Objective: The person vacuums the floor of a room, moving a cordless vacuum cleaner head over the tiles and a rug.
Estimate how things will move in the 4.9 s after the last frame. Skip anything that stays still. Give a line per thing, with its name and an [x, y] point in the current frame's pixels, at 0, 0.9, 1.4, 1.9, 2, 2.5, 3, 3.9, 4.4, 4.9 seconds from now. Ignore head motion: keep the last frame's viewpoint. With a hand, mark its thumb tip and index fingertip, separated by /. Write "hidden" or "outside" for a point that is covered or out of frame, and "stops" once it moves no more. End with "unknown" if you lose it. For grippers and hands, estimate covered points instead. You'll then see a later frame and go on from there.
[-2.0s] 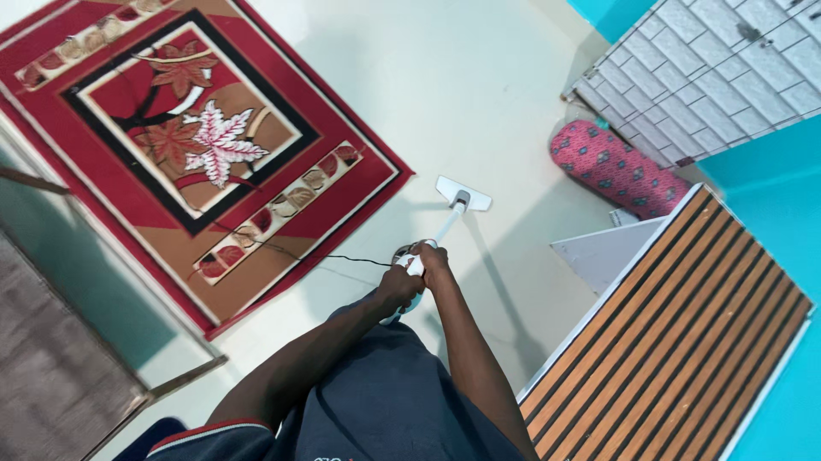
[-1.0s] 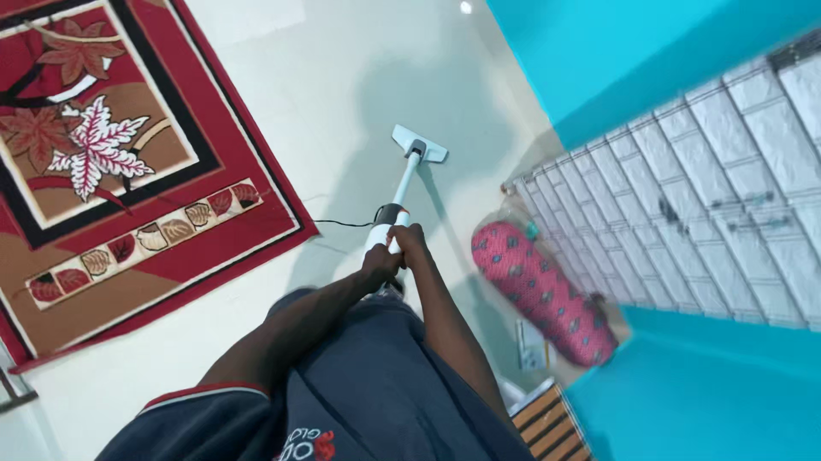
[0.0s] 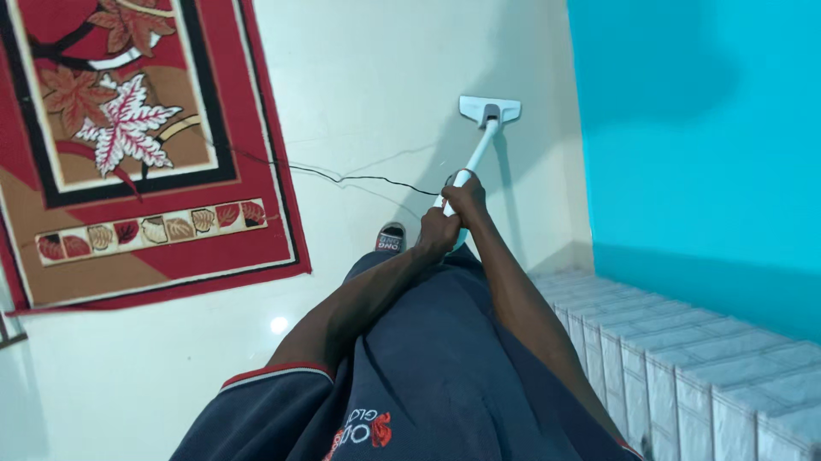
white stick vacuum cleaner: [466, 175] outside outside outside outside outside outside outside outside outside
left hand: [463, 212]/[453, 218] [457, 11]/[457, 27] outside outside outside outside outside outside outside outside
right hand: [444, 190]/[455, 187] outside outside outside outside outside outside outside outside outside

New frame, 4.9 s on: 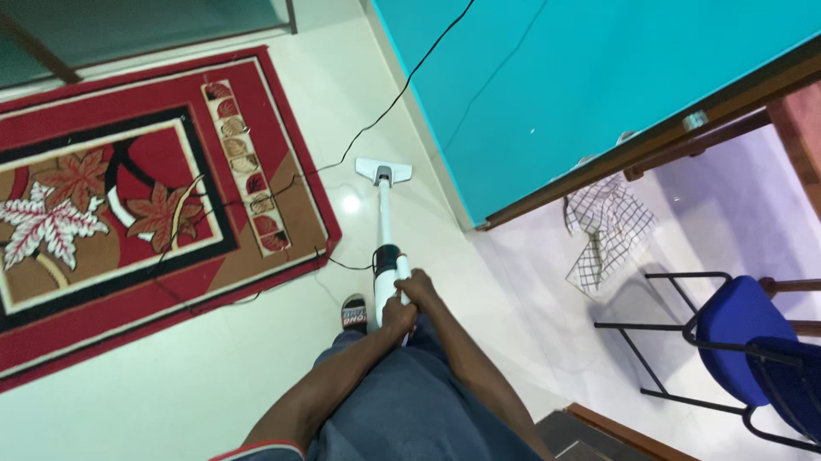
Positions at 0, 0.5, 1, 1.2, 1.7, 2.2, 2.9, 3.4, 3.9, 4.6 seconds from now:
white stick vacuum cleaner: [387, 250] [376, 300] [350, 342] [330, 351] [298, 413] outside outside outside outside outside
left hand: [414, 307]/[411, 312] [397, 362]/[394, 365] [367, 417]/[360, 411] [338, 434]/[332, 440] outside outside outside outside outside outside
right hand: [398, 286]/[405, 284] [380, 334]/[389, 332] [352, 379]/[356, 379] [329, 400]/[341, 400] [308, 428]/[317, 428] outside outside outside outside outside

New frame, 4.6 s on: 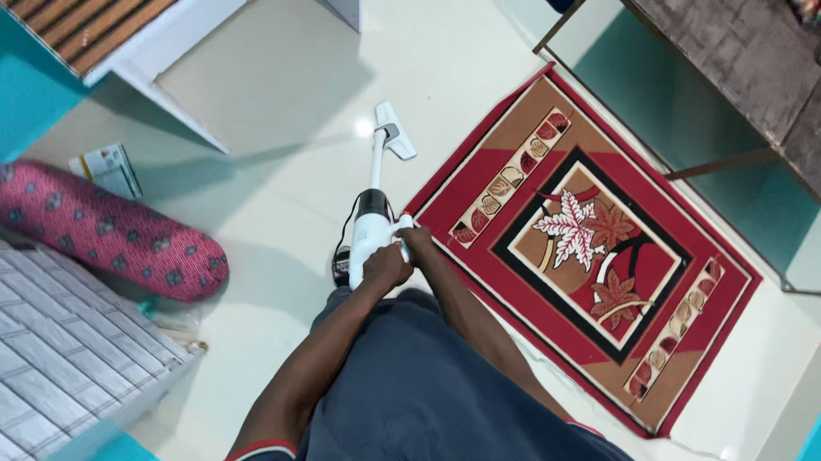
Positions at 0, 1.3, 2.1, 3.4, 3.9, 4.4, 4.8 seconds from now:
white stick vacuum cleaner: [373, 195] [502, 5] outside [512, 61] [485, 94] [446, 103] [424, 141]
left hand: [409, 263]/[397, 249] [497, 48]/[498, 63] outside [562, 61]/[566, 62] [531, 72]/[530, 74] [488, 90]/[489, 93] [456, 139]/[460, 138]
right hand: [394, 230]/[398, 234] [480, 44]/[485, 48] outside [525, 89]/[524, 83] [493, 107]/[485, 105] [461, 127]/[455, 121] [443, 166]/[440, 158]

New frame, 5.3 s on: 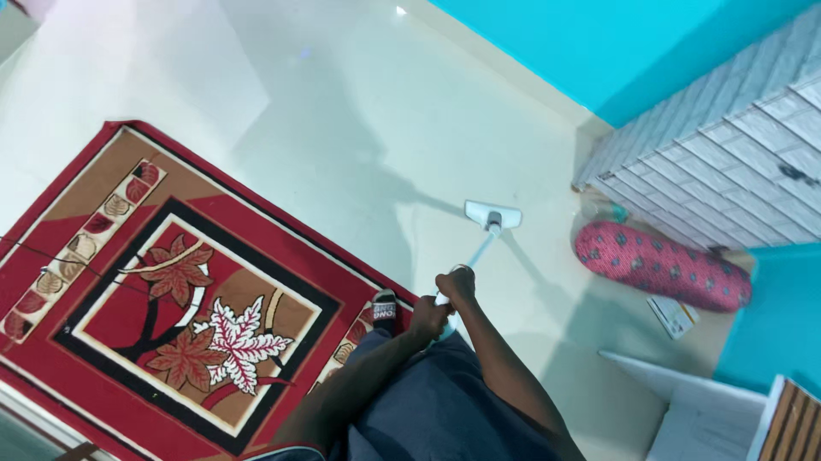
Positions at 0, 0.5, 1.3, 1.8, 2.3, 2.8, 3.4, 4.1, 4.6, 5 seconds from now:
white stick vacuum cleaner: [464, 269] [414, 177] [341, 66] [254, 26] outside outside outside outside outside outside
left hand: [452, 305]/[447, 316] [429, 216]/[427, 220] [368, 90]/[374, 97] [284, 43]/[294, 50] [211, 8]/[221, 15] outside outside outside outside outside
right hand: [443, 278]/[448, 280] [404, 194]/[411, 196] [347, 91]/[354, 83] [268, 55]/[272, 49] [190, 18]/[197, 16] outside outside outside outside outside

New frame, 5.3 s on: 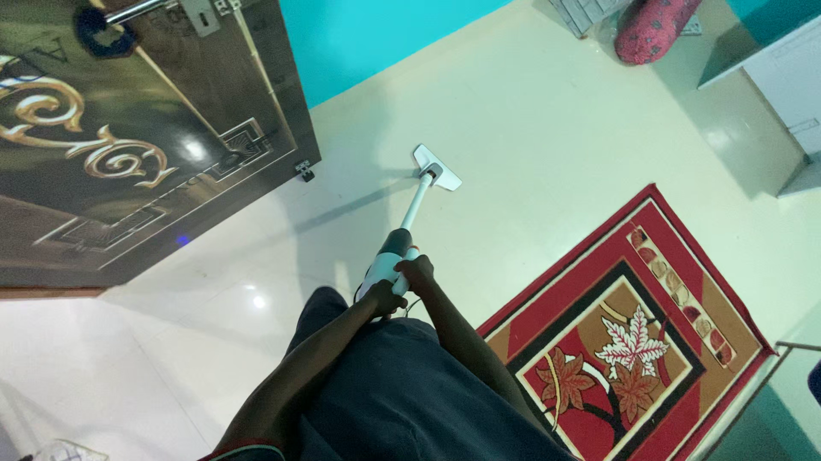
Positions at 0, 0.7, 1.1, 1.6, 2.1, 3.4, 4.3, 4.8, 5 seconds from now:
white stick vacuum cleaner: [402, 233] [457, 137] [490, 108] [568, 90] [636, 104] outside outside outside outside
left hand: [406, 306]/[398, 304] [426, 201]/[439, 194] [462, 150]/[453, 150] [527, 112]/[520, 110] [600, 111]/[594, 114] [801, 169]/[795, 171] outside outside outside
right hand: [396, 267]/[410, 265] [445, 163]/[447, 178] [475, 131]/[474, 146] [544, 99]/[539, 114] [610, 104]/[609, 117] [807, 167]/[793, 180] outside outside outside

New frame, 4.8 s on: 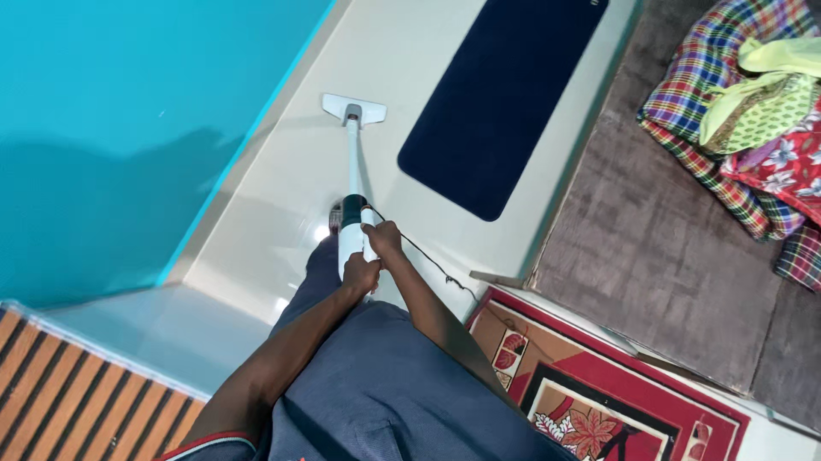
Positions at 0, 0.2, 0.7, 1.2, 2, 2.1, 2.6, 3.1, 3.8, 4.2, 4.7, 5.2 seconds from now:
white stick vacuum cleaner: [354, 200] [366, 141] [406, 49] outside outside outside [415, 12] [450, 9] [455, 4] [440, 46] [412, 98] [398, 150]
left hand: [382, 263]/[380, 268] [402, 205]/[390, 213] [426, 110]/[413, 120] [432, 44]/[426, 50] [375, 49]/[382, 49] [387, 57]/[387, 61] [397, 62]/[389, 79] [444, 63]/[437, 71] [478, 51]/[463, 64] [486, 92]/[469, 99] [463, 142]/[450, 150] [461, 190]/[450, 197]
right hand: [362, 226]/[370, 239] [383, 174]/[388, 189] [414, 85]/[420, 99] [430, 8]/[437, 30] outside/[422, 2] outside/[418, 11] [395, 30]/[405, 48] [440, 32]/[450, 48] [457, 48]/[459, 57] [454, 97]/[456, 102] [433, 142]/[436, 145] [425, 185]/[428, 186]

